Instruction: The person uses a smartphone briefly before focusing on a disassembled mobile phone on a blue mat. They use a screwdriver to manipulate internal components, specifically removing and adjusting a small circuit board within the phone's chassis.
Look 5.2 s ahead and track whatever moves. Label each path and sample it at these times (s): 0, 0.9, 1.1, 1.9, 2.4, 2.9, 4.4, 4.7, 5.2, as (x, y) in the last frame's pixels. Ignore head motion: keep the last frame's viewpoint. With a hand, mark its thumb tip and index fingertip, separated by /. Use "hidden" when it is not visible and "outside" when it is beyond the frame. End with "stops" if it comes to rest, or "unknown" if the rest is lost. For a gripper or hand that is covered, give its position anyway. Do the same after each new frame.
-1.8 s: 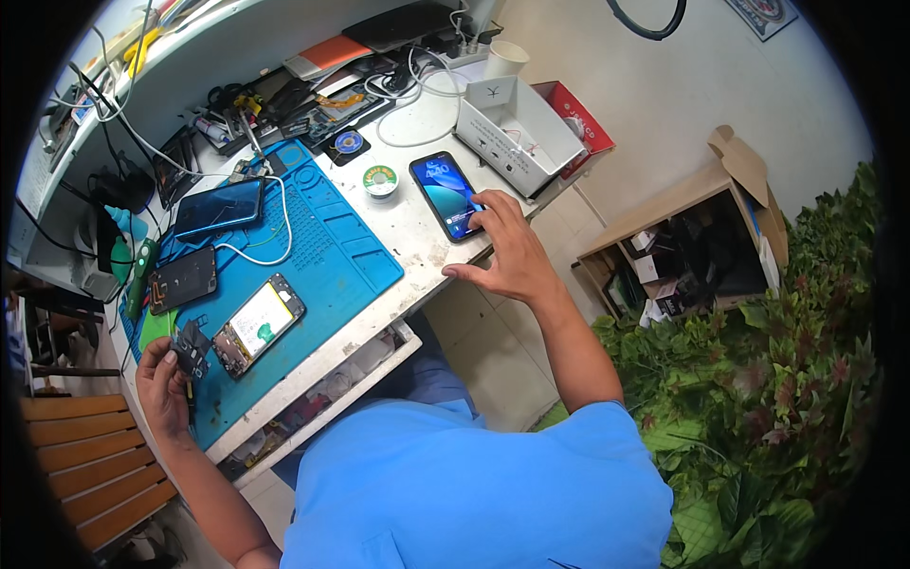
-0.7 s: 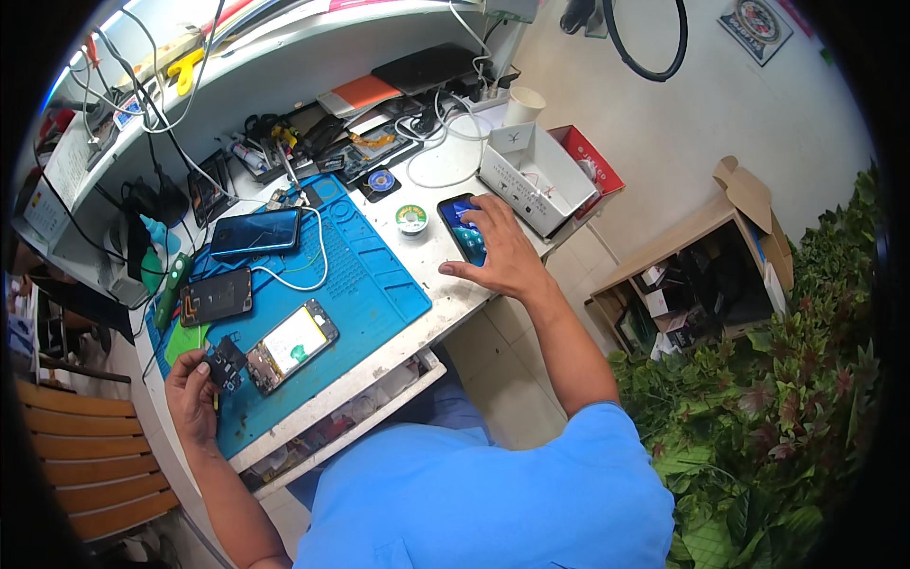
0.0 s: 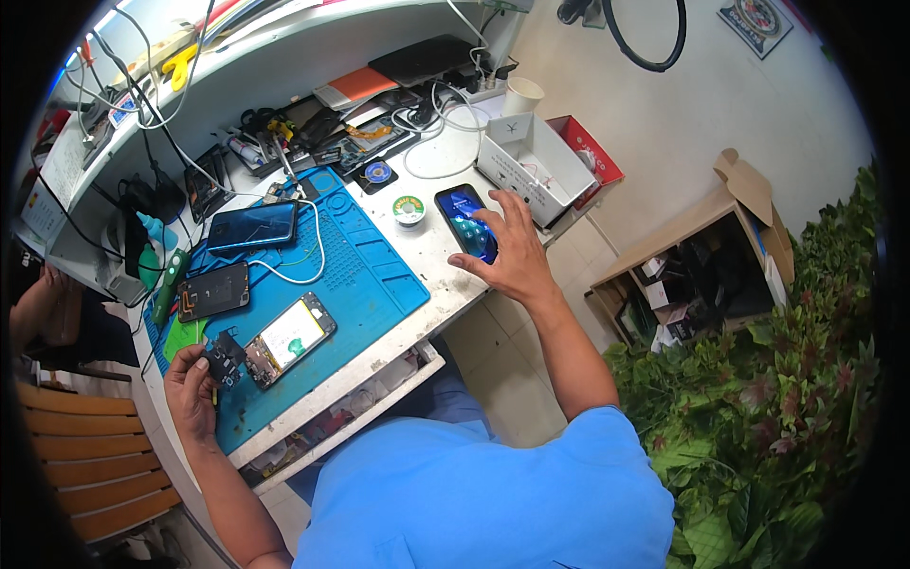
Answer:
right hand: (450, 264)/(478, 216) (463, 264)/(503, 211) (465, 268)/(505, 217) (431, 254)/(451, 196) (439, 251)/(462, 192) (448, 264)/(470, 205) (467, 278)/(493, 223) (466, 282)/(491, 227) (464, 279)/(488, 219)

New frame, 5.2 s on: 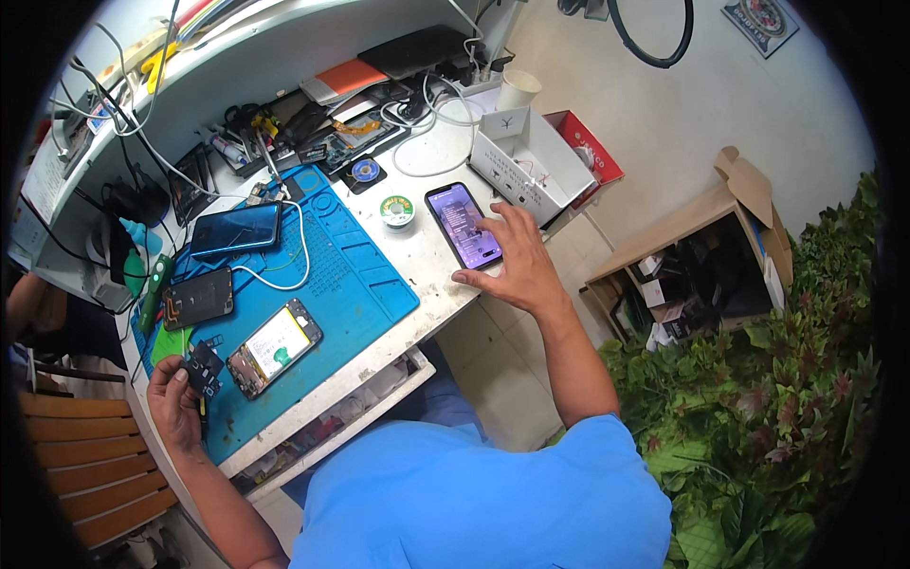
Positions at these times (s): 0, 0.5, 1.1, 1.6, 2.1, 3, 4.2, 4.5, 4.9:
right hand: (456, 281)/(481, 219) (461, 285)/(487, 225) (460, 278)/(485, 214) (464, 282)/(490, 224) (467, 288)/(494, 233) (448, 269)/(475, 213) (459, 282)/(484, 219) (461, 283)/(483, 221) unknown

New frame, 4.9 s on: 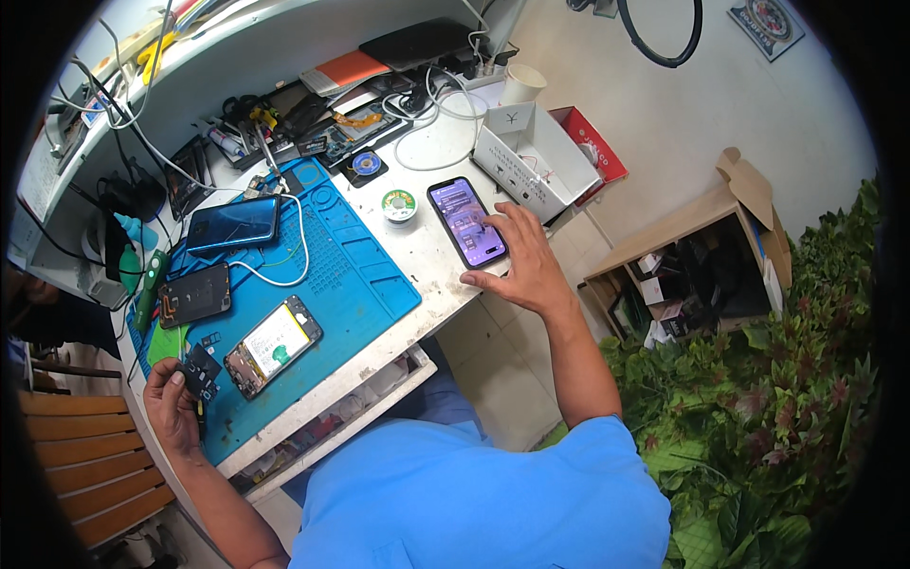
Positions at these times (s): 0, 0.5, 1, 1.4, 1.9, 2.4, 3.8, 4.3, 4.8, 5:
small black circuit board cover: (200, 371) (200, 371) (200, 370) (196, 372) (244, 355) (251, 365) stops
left hand: (174, 373)/(175, 361) (174, 374)/(174, 360) (173, 373)/(173, 359) (171, 379)/(168, 366) (221, 352)/(221, 339) (241, 357)/(237, 342) (242, 369)/(230, 356) (151, 359)/(149, 348) (205, 398)/(188, 387) (199, 416)/(182, 404)

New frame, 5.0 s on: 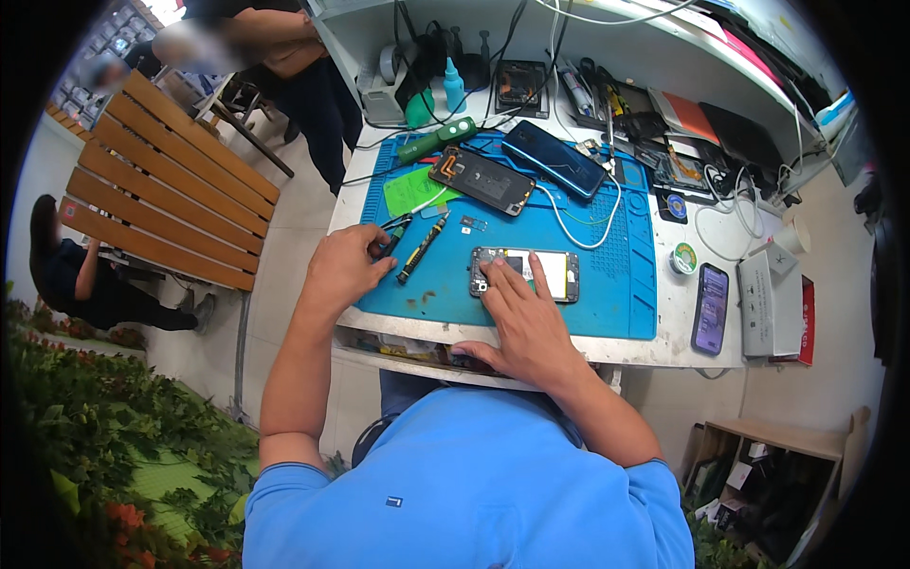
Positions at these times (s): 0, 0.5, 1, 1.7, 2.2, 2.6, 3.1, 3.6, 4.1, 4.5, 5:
black and green screwdriver: (388, 243) (377, 222) (451, 124) (451, 138) (443, 209) (446, 209) (448, 210) (460, 219) (473, 220) stops
left hand: (389, 264)/(380, 242) (378, 244)/(385, 212) (463, 142)/(437, 89) (461, 148)/(433, 97) (454, 212)/(410, 162) (460, 216)/(422, 163) (461, 220)/(426, 165) (473, 235)/(452, 184) (471, 232)/(482, 217) (479, 227)/(504, 212) (472, 224)/(491, 206)
right hand: (456, 350)/(487, 292) (486, 312)/(487, 288) (470, 316)/(481, 289) (462, 323)/(480, 275) (462, 324)/(481, 275) (463, 325)/(481, 275) (463, 325)/(481, 274) (462, 325)/(481, 274) (464, 324)/(481, 274) (463, 323)/(481, 275) (487, 315)/(497, 275)

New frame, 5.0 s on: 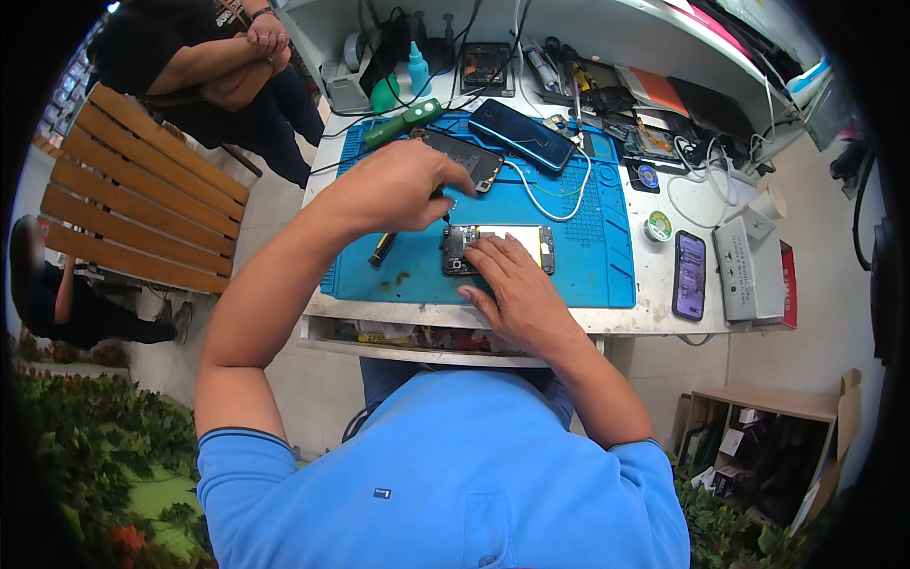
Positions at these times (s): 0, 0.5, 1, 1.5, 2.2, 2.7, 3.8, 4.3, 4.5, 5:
black and green screwdriver: (439, 199) (436, 197) (387, 190) (424, 120) (406, 153) (431, 182) (397, 232) (400, 232) (399, 232) (408, 243)
left hand: (441, 203)/(460, 183) (446, 205)/(460, 183) (408, 206)/(413, 134) (439, 136)/(412, 74) (429, 162)/(380, 106) (451, 189)/(403, 130) (414, 235)/(368, 184) (416, 237)/(372, 184) (416, 236)/(371, 184) (426, 253)/(388, 198)
right hand: (462, 293)/(470, 252) (473, 276)/(478, 253) (468, 281)/(476, 255) (471, 281)/(475, 254) (480, 272)/(475, 252) (473, 232)/(482, 226) (493, 269)/(481, 251) (483, 296)/(463, 273) stops

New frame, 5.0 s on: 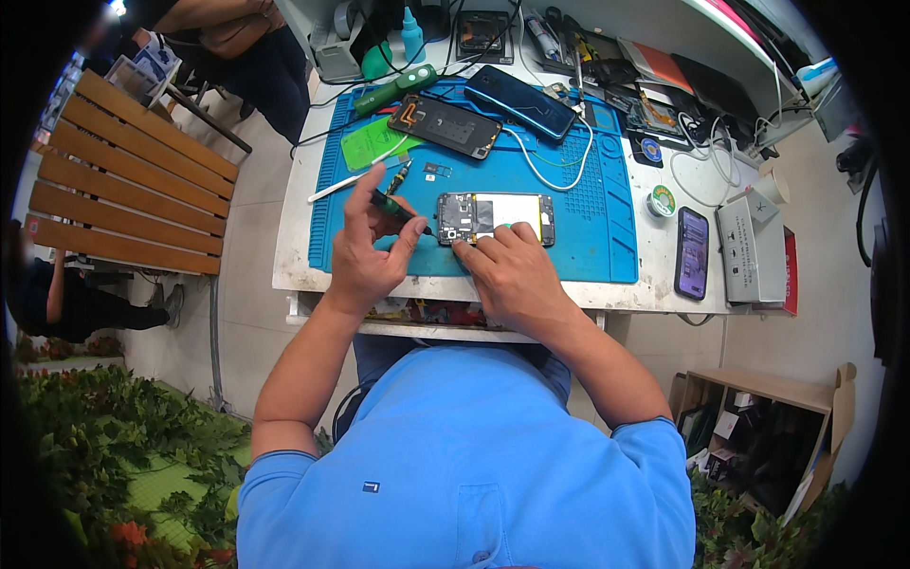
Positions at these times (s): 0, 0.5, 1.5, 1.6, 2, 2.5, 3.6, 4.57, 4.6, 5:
black and green screwdriver: (401, 213) (432, 212) (433, 216) (430, 214) (430, 224) (389, 199) (416, 100) (425, 188) stops
left hand: (420, 224)/(380, 166) (428, 224)/(443, 207) (437, 229)/(468, 213) (435, 220)/(465, 206) (440, 225)/(477, 212) (402, 215)/(428, 148) (429, 106)/(400, 63) (440, 190)/(408, 137) (440, 190)/(409, 136) (445, 193)/(415, 139)

